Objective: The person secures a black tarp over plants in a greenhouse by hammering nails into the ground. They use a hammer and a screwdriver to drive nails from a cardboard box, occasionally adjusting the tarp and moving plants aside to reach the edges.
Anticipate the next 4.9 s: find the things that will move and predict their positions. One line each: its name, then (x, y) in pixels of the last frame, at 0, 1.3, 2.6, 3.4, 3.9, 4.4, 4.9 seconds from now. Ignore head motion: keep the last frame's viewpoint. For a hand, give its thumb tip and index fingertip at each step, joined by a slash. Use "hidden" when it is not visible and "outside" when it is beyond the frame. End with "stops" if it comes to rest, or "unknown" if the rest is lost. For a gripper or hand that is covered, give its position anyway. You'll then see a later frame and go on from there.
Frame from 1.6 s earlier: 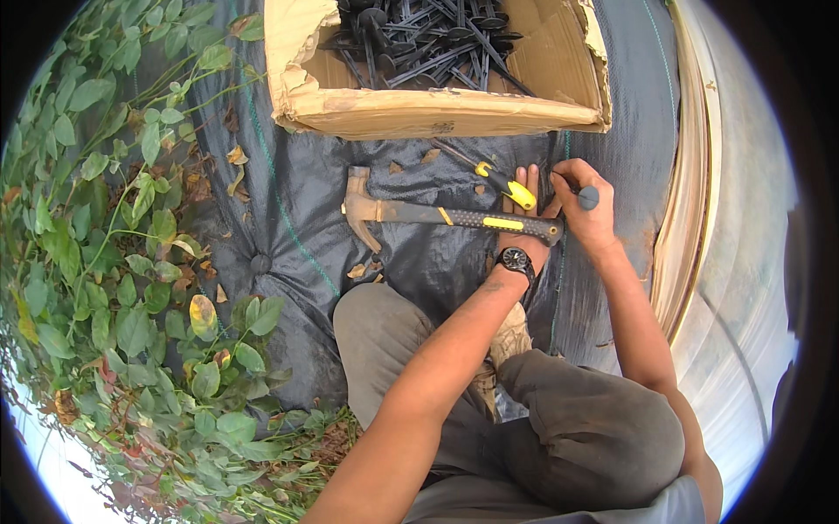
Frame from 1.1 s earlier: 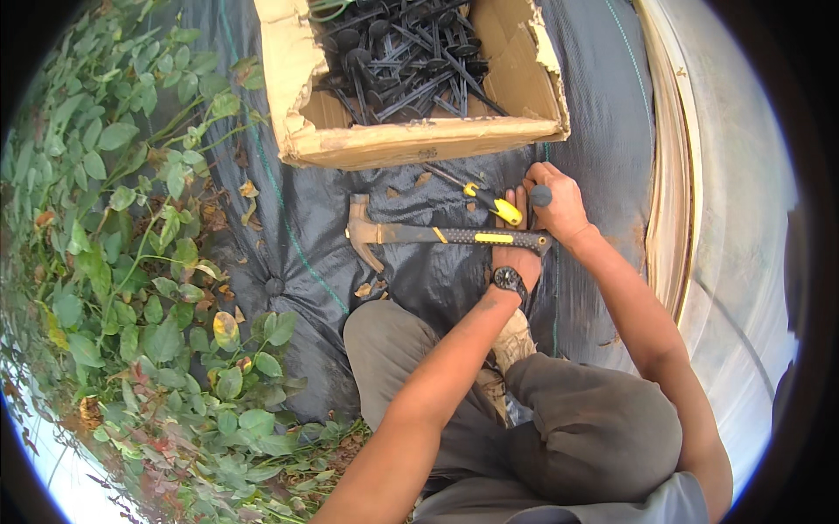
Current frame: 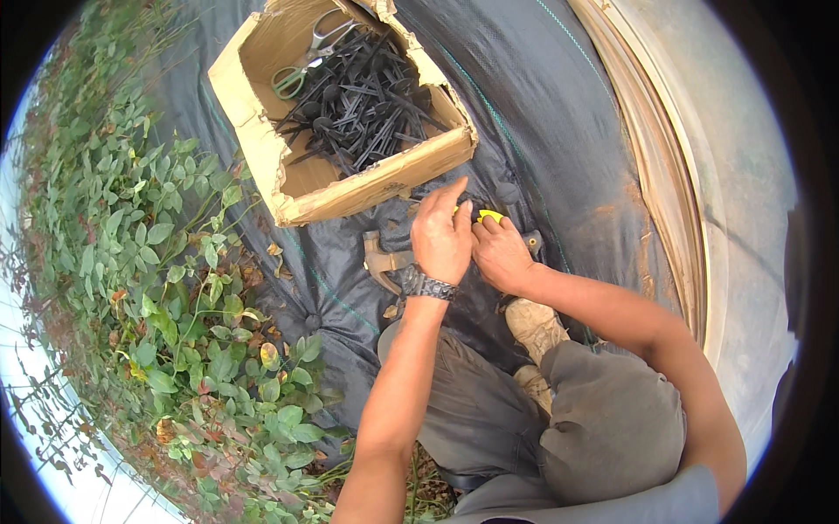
claw hammer with black and yellow handle: (404, 259) (621, 227) (597, 226) (573, 217) (575, 218) (590, 218) (595, 230)
black plastic ground stake: (467, 206) (522, 174) (527, 168) (524, 175) stops
left hand: (466, 204)/(462, 180) (519, 180)/(515, 177) (523, 176)/(517, 171) stops
right hand: (483, 256)/(476, 243) (608, 299)/(610, 287) (612, 274)/(606, 275) (602, 256)/(603, 269) (604, 254)/(602, 268) (614, 260)/(607, 264) (600, 267)/(599, 270)

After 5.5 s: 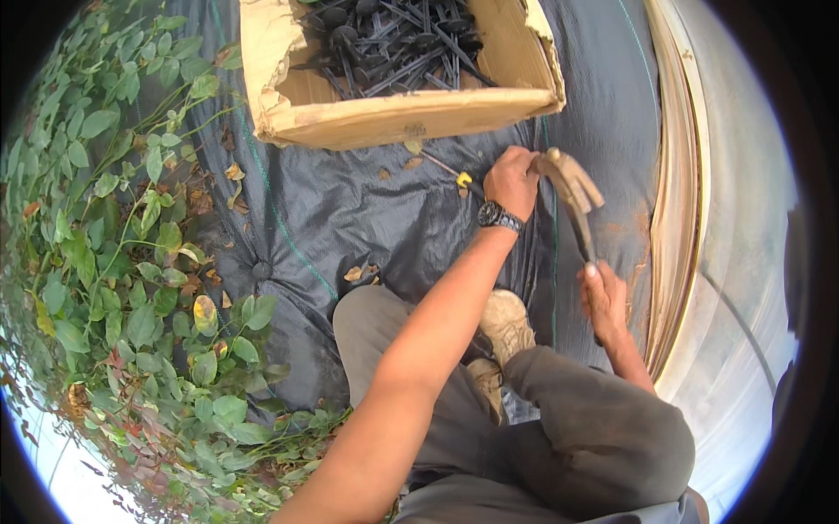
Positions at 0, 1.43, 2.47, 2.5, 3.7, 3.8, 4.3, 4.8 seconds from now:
claw hammer with black and yellow handle: (583, 233) (594, 244) (579, 253) (577, 253) (582, 236) (572, 231) (581, 239) (585, 244)
left hand: (533, 161)/(535, 154) (522, 163)/(532, 151) (541, 159)/(544, 146) (541, 156)/(544, 144) (554, 143)/(545, 119) stops
right hand: (589, 267)/(584, 285) (590, 272)/(578, 282) (579, 284)/(573, 298) (577, 285)/(573, 300) (580, 267)/(573, 277) (575, 262)/(574, 277) (579, 270)/(576, 280) (573, 275)/(573, 276)

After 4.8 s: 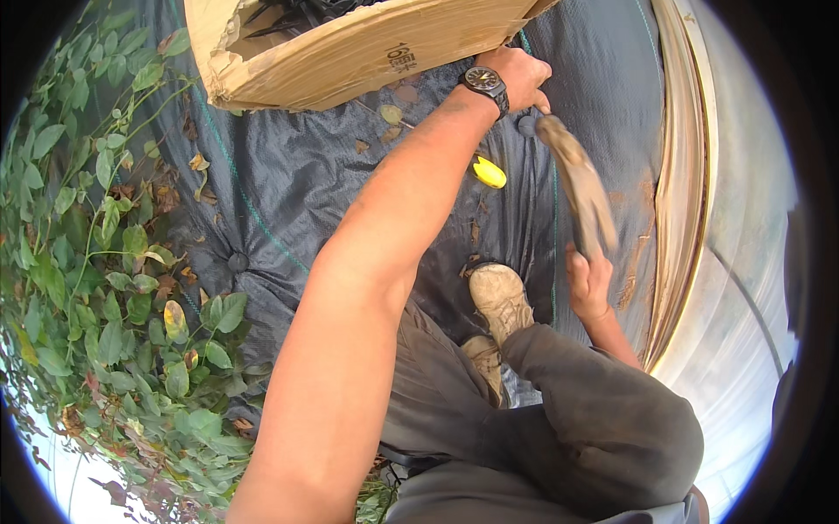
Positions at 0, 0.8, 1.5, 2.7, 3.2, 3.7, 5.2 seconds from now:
claw hammer with black and yellow handle: (585, 216) (584, 217) (599, 223) (587, 210) (605, 213) (600, 200) (586, 436)
yellow and black screwdriver: (481, 168) (481, 168) (481, 168) (440, 199) (304, 186) (334, 190) (510, 404)
cardboard box of black stakes: (361, 37) (361, 37) (361, 37) (361, 37) (361, 37) (361, 37) (473, 279)
left hand: (548, 108)/(533, 81) (545, 113)/(518, 86) (537, 109)/(511, 81) (413, 197)/(412, 184) (297, 209)/(286, 204) (317, 199)/(308, 186) (479, 370)/(485, 361)
right hand: (573, 249)/(572, 250) (556, 246)/(564, 249) (558, 257)/(567, 257) (545, 221)/(550, 228) (533, 231)/(540, 234) (531, 227)/(537, 232) (570, 399)/(579, 402)

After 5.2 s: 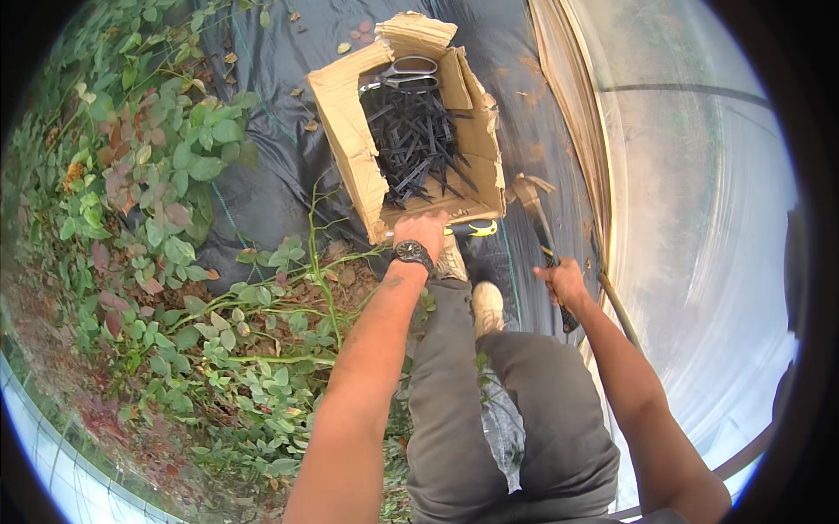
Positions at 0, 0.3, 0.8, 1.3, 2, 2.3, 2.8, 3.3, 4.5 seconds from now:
claw hammer with black and yellow handle: (545, 245) (544, 308) (537, 364) (534, 393) (496, 375) (492, 356) (502, 392) (502, 392) hidden
yellow and black screwdriver: (459, 231) (477, 232) (489, 313) (494, 376) (418, 376) (404, 375) (400, 361) (397, 346) (447, 419)
cardboard box of black stakes: (409, 131) (418, 155) (454, 254) (469, 293) stops
left hand: (432, 226)/(437, 223) (450, 236)/(452, 231) (472, 317)/(475, 312) (478, 376)/(486, 363) (421, 386)/(415, 382) (402, 387)/(398, 383) (400, 374)/(396, 370) (397, 359)/(390, 353) (455, 424)/(456, 412)
right hand: (535, 270)/(545, 273) (533, 312)/(543, 315) (530, 349)/(538, 353) (533, 377)/(540, 381) (500, 351)/(506, 351) (499, 338)/(509, 323) (448, 347)/(444, 338) (493, 398)/(491, 394) (447, 465)/(437, 458)

